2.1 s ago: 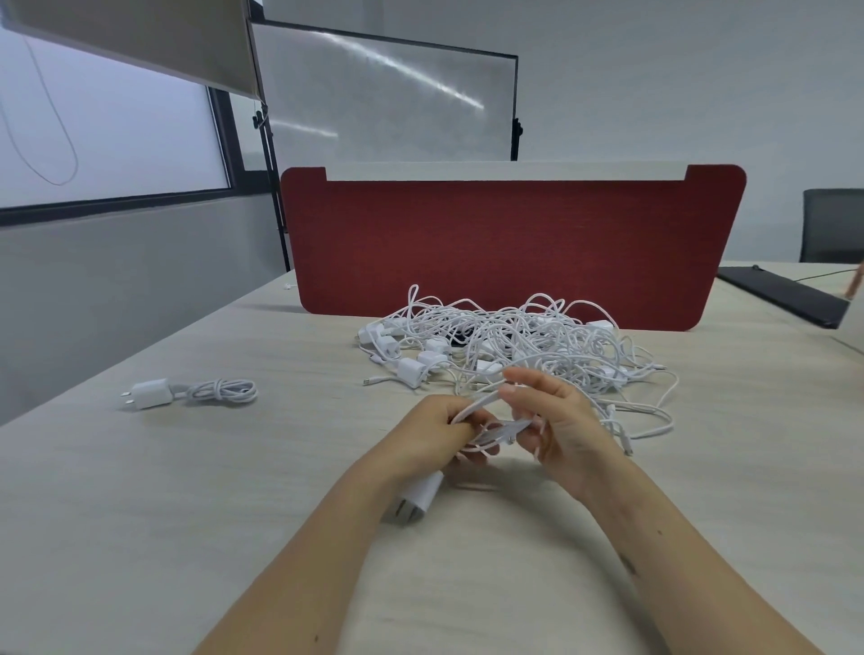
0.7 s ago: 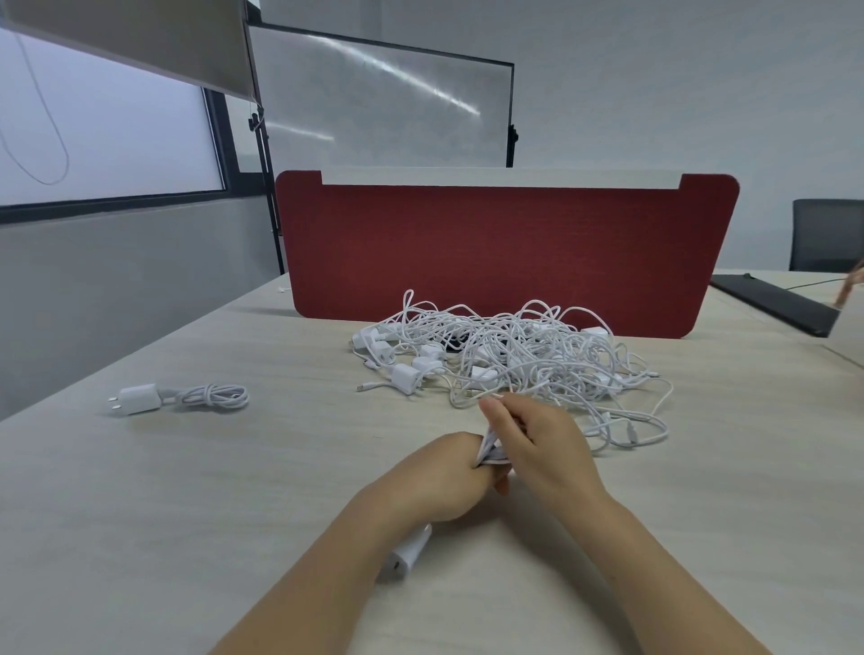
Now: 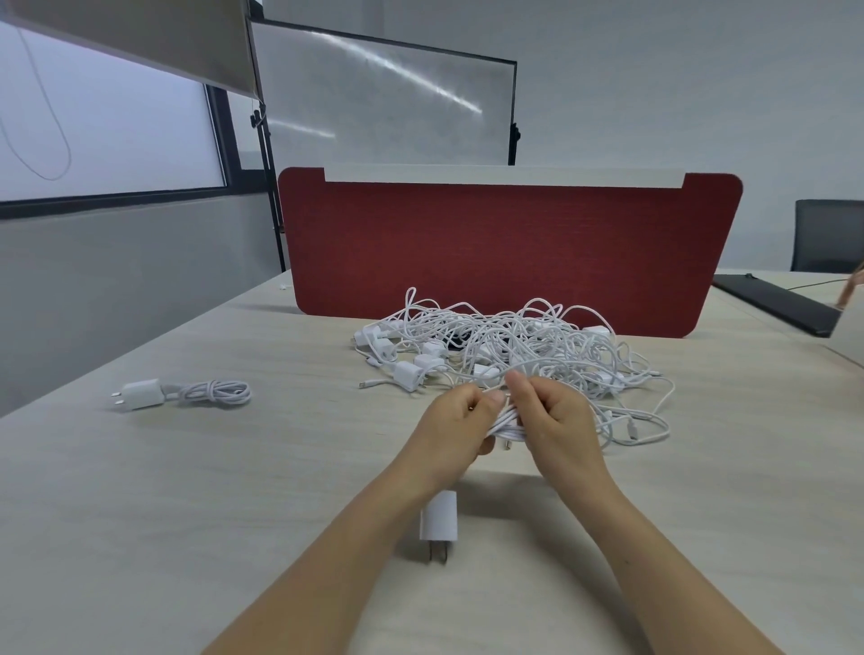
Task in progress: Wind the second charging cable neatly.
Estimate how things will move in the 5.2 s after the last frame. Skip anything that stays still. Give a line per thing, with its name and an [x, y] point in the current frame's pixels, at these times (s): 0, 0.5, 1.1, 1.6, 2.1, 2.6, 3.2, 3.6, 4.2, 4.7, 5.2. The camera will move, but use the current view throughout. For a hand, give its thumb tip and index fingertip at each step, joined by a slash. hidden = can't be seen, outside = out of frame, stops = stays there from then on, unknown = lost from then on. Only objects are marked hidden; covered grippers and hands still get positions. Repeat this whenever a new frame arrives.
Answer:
white charging cable with plug: [502, 424] [492, 433] [461, 392] [496, 429] [474, 398] [461, 408] [463, 406] [484, 441] [460, 408] [492, 439] [470, 408]
left hand: [499, 390]/[488, 413] [488, 397]/[471, 425] [441, 355]/[436, 391] [492, 384]/[470, 419] [461, 350]/[453, 394] [458, 364]/[444, 402] [444, 357]/[441, 398] [476, 378]/[458, 419] [439, 361]/[443, 363] [480, 381]/[491, 378] [444, 358]/[447, 370]
right hand: [509, 371]/[527, 420] [507, 397]/[502, 380] [464, 427]/[454, 442] [487, 385]/[498, 405] [474, 407]/[462, 409] [474, 407]/[482, 428] [457, 433]/[440, 450] [479, 395]/[483, 412] [446, 447]/[431, 468] [480, 399]/[488, 410] [466, 418]/[458, 435]

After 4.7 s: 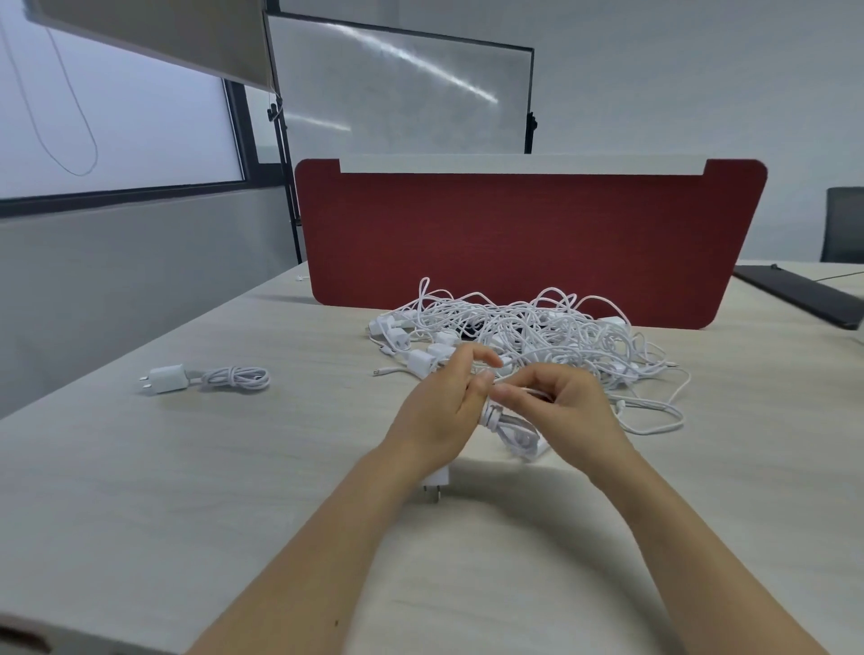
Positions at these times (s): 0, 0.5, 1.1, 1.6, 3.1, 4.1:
white charging cable with plug: [502, 424] [481, 394] [485, 401] [481, 376] [482, 384] [500, 397]
left hand: [491, 367]/[502, 364] [456, 344]/[459, 357] [490, 367]/[493, 397] [481, 376]/[482, 377] [481, 377]/[493, 369] [508, 413]/[517, 381]
right hand: [491, 385]/[499, 395] [478, 403]/[470, 420] [487, 394]/[482, 423] [485, 391]/[485, 380] [490, 388]/[492, 391] [507, 396]/[508, 395]

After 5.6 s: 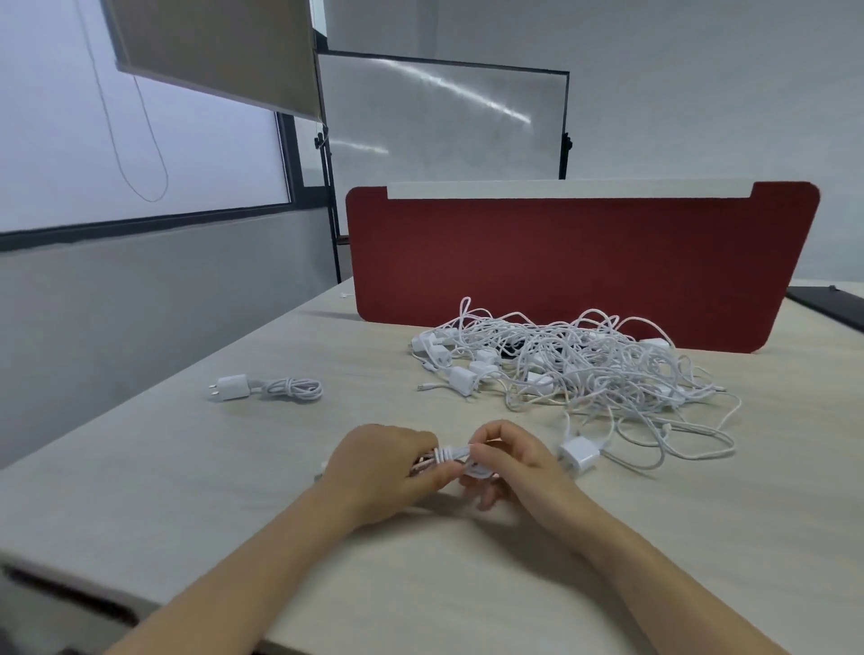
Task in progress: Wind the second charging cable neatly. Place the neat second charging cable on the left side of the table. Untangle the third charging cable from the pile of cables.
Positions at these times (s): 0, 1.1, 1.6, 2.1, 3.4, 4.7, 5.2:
white charging cable with plug: [448, 456] [288, 390] [271, 391] stops
white charging cable with plug: [583, 452] [583, 452] [583, 452] [596, 442] [523, 351] [571, 393] [546, 404]
left hand: [461, 466]/[414, 466] [268, 375]/[287, 358] [398, 395]/[418, 379] [607, 443]/[604, 430] [523, 333]/[547, 321] [598, 399]/[599, 403] [542, 353]/[541, 383]
right hand: [469, 450]/[472, 453] [317, 397]/[299, 383] [448, 404]/[429, 389] [620, 447]/[593, 427] [616, 400]/[611, 385] [609, 362]/[595, 366] [589, 406]/[576, 394]

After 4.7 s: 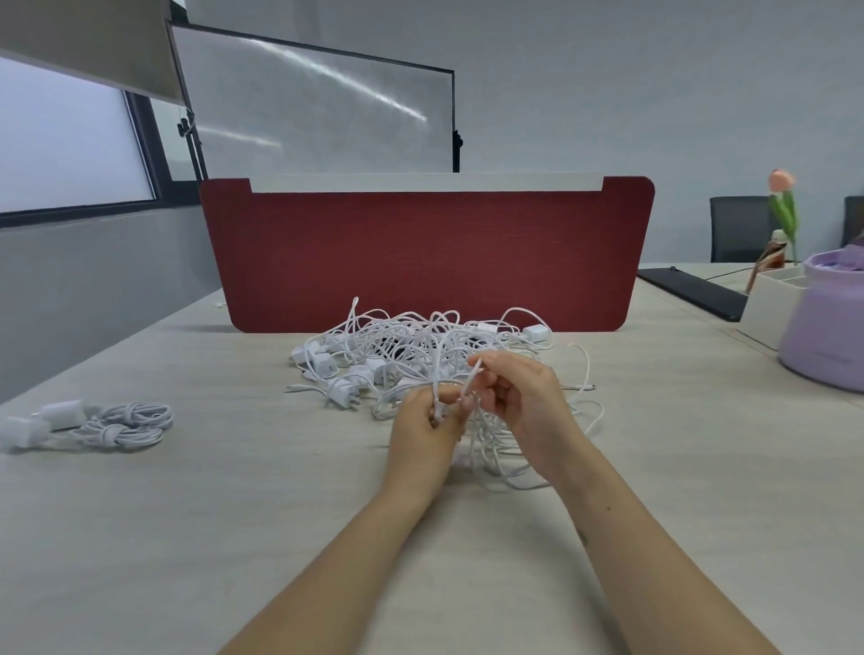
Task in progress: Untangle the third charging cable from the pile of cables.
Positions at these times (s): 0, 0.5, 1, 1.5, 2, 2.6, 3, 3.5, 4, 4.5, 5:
white charging cable with plug: [452, 392] [431, 405] [448, 425] [458, 384] [441, 381] [467, 412] [472, 383] [463, 385] [432, 338] [498, 440] [481, 412]
tangled pile of white cables: [432, 357] [432, 357] [432, 357] [432, 357] [432, 357] [432, 357] [449, 367] [457, 365] [469, 369] [463, 372] [450, 353]
left hand: [474, 396]/[475, 400] [411, 356]/[409, 389] [459, 387]/[474, 407] [482, 401]/[475, 395] [447, 368]/[447, 394] [465, 396]/[487, 402] [489, 400]/[490, 390] [450, 380]/[443, 406] [417, 327]/[435, 359] [497, 417]/[504, 396] [454, 375]/[447, 342]
right hand: [480, 358]/[466, 364] [472, 402]/[459, 391] [495, 378]/[483, 379] [490, 359]/[475, 358] [458, 395]/[445, 389] [493, 365]/[483, 380] [489, 344]/[479, 350] [457, 403]/[451, 385] [482, 379]/[475, 379] [524, 349]/[509, 375] [532, 348]/[524, 369]

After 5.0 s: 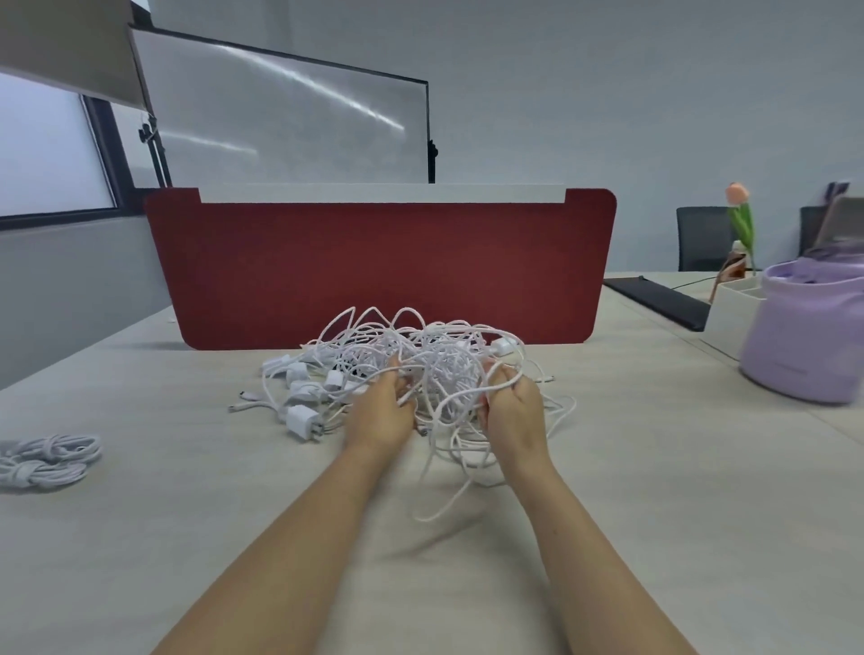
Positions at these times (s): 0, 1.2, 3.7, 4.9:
white charging cable with plug: [443, 432] [388, 461] [412, 498] [336, 542]
tangled pile of white cables: [412, 370] [389, 387] [403, 403] [360, 416]
left hand: [413, 395]/[406, 360] [347, 353]/[357, 409] [428, 448]/[417, 467] [310, 419]/[316, 450]
right hand: [489, 368]/[479, 391] [425, 409]/[415, 407] [423, 457]/[415, 460] [327, 487]/[334, 510]

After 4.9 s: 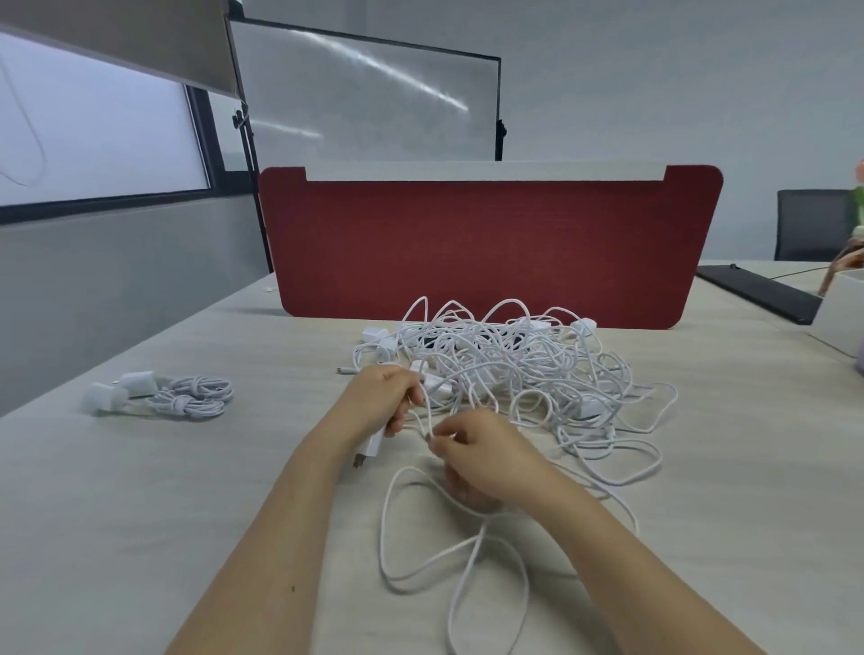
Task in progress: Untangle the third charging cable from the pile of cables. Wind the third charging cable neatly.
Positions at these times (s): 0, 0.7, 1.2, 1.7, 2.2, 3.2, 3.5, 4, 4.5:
white charging cable with plug: [439, 486] [493, 467] [474, 472] [465, 483] [462, 477] [463, 470] [442, 440] [420, 448] [447, 427]
left hand: [413, 377]/[421, 404] [481, 414]/[509, 412] [454, 356]/[469, 365] [375, 356]/[400, 359] [350, 350]/[384, 373] [483, 379]/[476, 417] [417, 335]/[452, 346] [351, 344]/[374, 353] [457, 343]/[476, 410]
right hand: [433, 437]/[437, 458] [525, 374]/[520, 373] [492, 376]/[481, 371] [463, 422]/[455, 425] [484, 408]/[486, 414] [496, 392]/[485, 367] [473, 407]/[464, 393] [461, 430]/[472, 438] [472, 377]/[477, 390]

